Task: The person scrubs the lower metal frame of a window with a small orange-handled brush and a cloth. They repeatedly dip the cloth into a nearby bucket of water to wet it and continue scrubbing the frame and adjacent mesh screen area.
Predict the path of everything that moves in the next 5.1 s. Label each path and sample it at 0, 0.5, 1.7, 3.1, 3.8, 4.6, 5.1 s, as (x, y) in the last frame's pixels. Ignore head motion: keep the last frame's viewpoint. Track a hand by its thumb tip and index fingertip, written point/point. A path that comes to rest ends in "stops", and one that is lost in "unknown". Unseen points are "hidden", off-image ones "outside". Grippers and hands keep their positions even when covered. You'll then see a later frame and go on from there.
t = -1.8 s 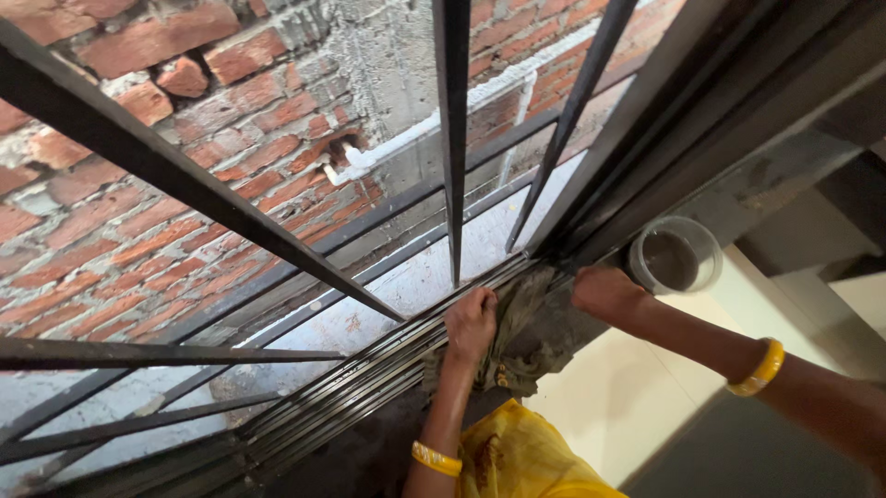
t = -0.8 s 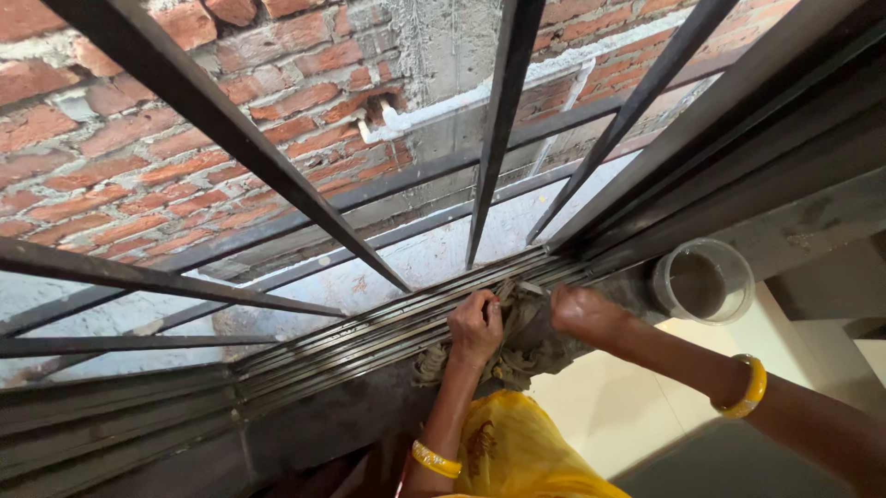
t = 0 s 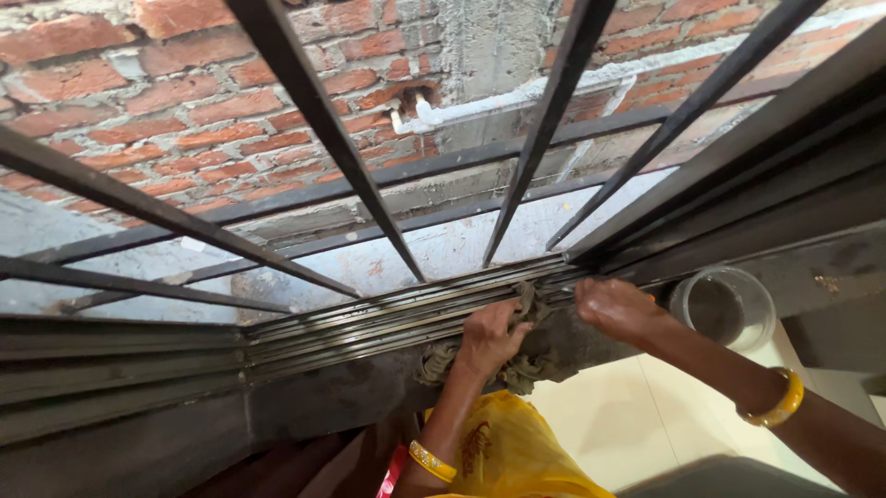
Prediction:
olive-green cloth rag: (521, 353) (527, 354) (519, 355) (496, 364) (492, 382) (459, 376) (436, 363)
left hand: (526, 324)/(517, 307) (527, 322)/(525, 316) (488, 310)/(481, 304) (463, 341)/(459, 338) (444, 361)/(436, 360) (384, 365)/(379, 365) (334, 347)/(328, 342)
right hand: (584, 309)/(587, 304) (591, 308)/(593, 303) (546, 303)/(546, 295) (523, 311)/(522, 306) (466, 329)/(466, 324) (378, 348)/(379, 345) (338, 348)/(344, 345)

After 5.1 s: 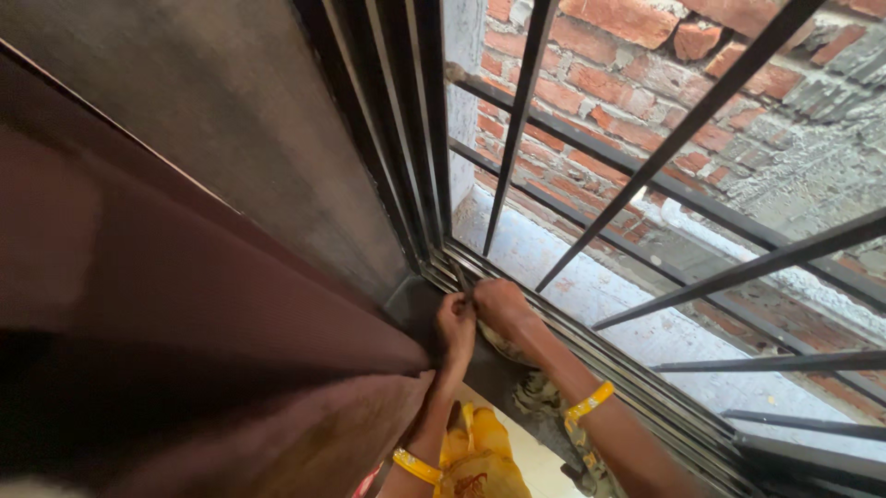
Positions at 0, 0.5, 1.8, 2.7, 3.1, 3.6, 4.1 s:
olive-green cloth rag: (533, 385) (521, 376) (638, 439) (678, 478) (686, 489) outside outside
orange-handled knife: hidden hidden (814, 481) outside outside outside outside
left hand: (471, 302)/(470, 294) (459, 286)/(457, 279) (649, 413)/(652, 384) (734, 466)/(749, 476) (748, 484)/(755, 497) outside outside
right hand: (478, 305)/(483, 307) (463, 287)/(469, 284) (672, 451)/(676, 446) outside outside outside outside

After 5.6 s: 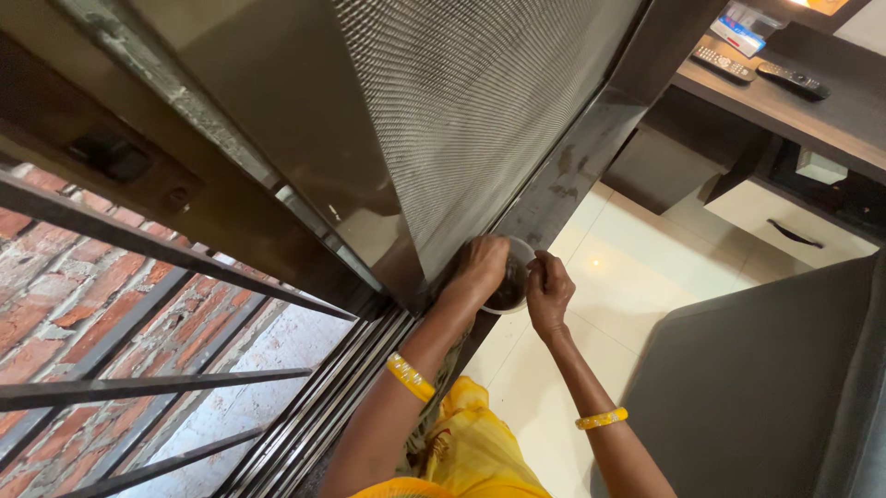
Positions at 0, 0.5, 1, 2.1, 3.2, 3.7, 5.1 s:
olive-green cloth rag: (446, 371) (466, 298) (485, 276) (499, 270) (498, 260) (486, 302) (502, 280)
left hand: (494, 253)/(499, 252) (467, 309)/(456, 295) (471, 283)/(476, 270) (470, 286)/(472, 272) (481, 276)/(485, 243) (496, 260)/(507, 247) (498, 234)/(507, 235)
right hand: (539, 265)/(537, 253) (486, 279)/(487, 268) (493, 273)/(492, 268) (514, 272)/(509, 264) (527, 256)/(526, 250) (501, 276)/(494, 271) (505, 279)/(499, 257)

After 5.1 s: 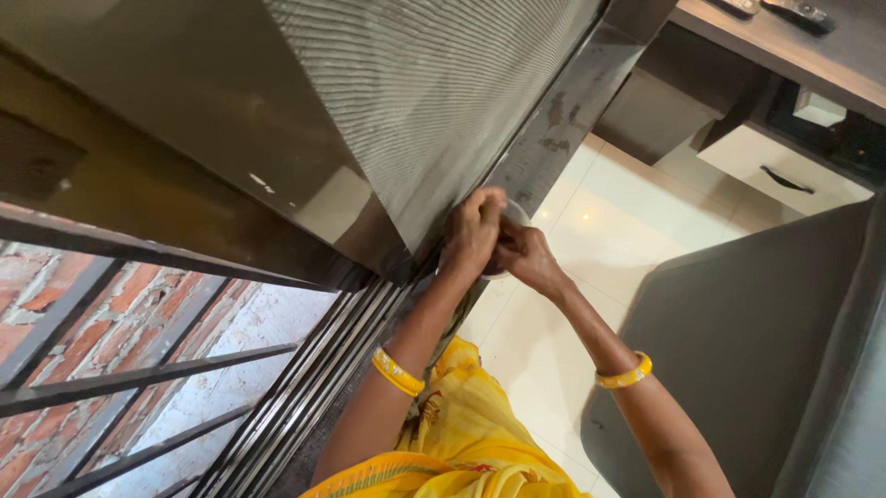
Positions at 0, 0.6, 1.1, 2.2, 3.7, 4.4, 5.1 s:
olive-green cloth rag: (496, 249) (470, 260) (471, 274) (485, 274) (405, 360) (343, 431) (367, 400)
orange-handled knife: hidden hidden hidden hidden (416, 326) (438, 309) (403, 401)
left hand: (490, 200)/(499, 200) (470, 223)/(485, 212) (468, 225)/(480, 208) (502, 216)/(505, 201) (397, 320)/(397, 305) (312, 382)/(297, 358) (338, 366)/(327, 332)
right hand: (498, 247)/(491, 224) (465, 268)/(466, 249) (493, 254)/(488, 247) (511, 240)/(509, 227) (494, 253)/(498, 239) (448, 296)/(464, 274) (429, 366)/(425, 368)

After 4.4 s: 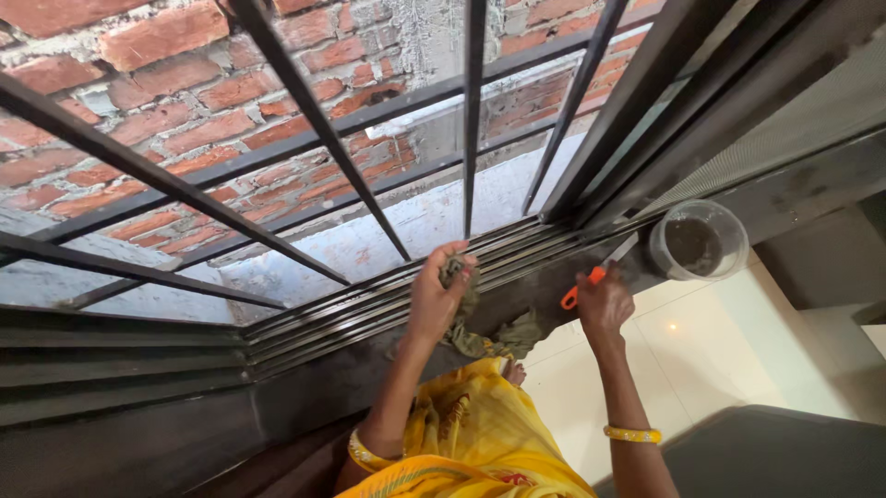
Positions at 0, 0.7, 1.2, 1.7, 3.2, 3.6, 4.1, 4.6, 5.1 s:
olive-green cloth rag: (473, 321) (479, 315) (492, 318) (467, 309) (444, 319) (448, 331) (457, 333) (459, 337) (461, 342)
orange-handled knife: (598, 274) (537, 328) (508, 244) (539, 239) (535, 247) (521, 296) (510, 303) (508, 293) (499, 293)
left hand: (472, 267)/(468, 242) (474, 273)/(476, 241) (488, 260)/(482, 224) (465, 266)/(456, 265) (437, 283)/(441, 278) (491, 264)/(487, 260) (503, 255)/(494, 249) (485, 262)/(497, 244) (489, 263)/(499, 259)
right hand: (583, 277)/(610, 265) (543, 322)/(535, 322) (503, 264)/(503, 260) (541, 254)/(549, 250) (540, 259)/(547, 266) (528, 293)/(519, 287) (517, 302)/(510, 306) (511, 295)/(501, 291) (509, 286)/(493, 289)

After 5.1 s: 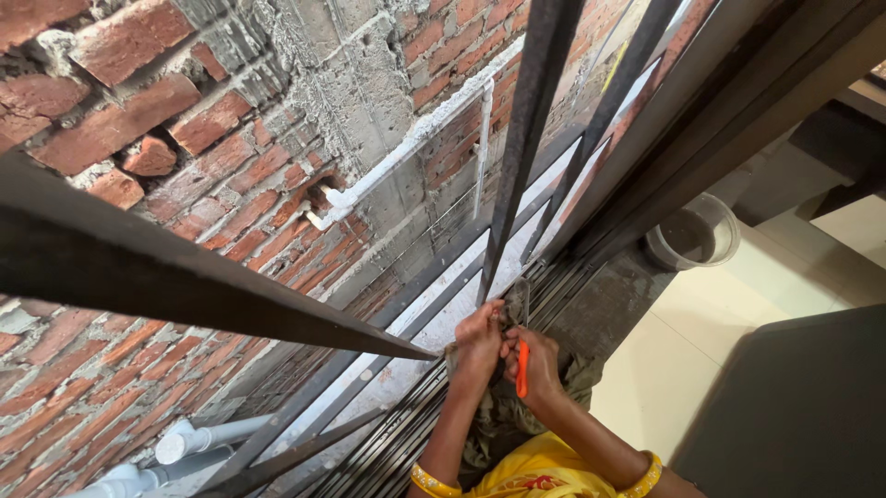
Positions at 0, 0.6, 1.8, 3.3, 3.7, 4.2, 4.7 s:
orange-handled knife: (523, 346) (515, 325) (517, 302) (526, 295) (530, 290) (520, 296) (514, 295)
left hand: (495, 314)/(503, 305) (489, 314)/(498, 305) (492, 332)/(495, 301) (517, 308)/(512, 310) (518, 320)/(516, 297) (514, 315)/(509, 297) (485, 337)/(498, 295)
right hand: (523, 328)/(510, 337) (525, 301)/(515, 311) (525, 307)/(524, 309) (542, 305)/(539, 301) (540, 301)/(540, 296) (537, 304)/(533, 299) (533, 302)/(530, 298)

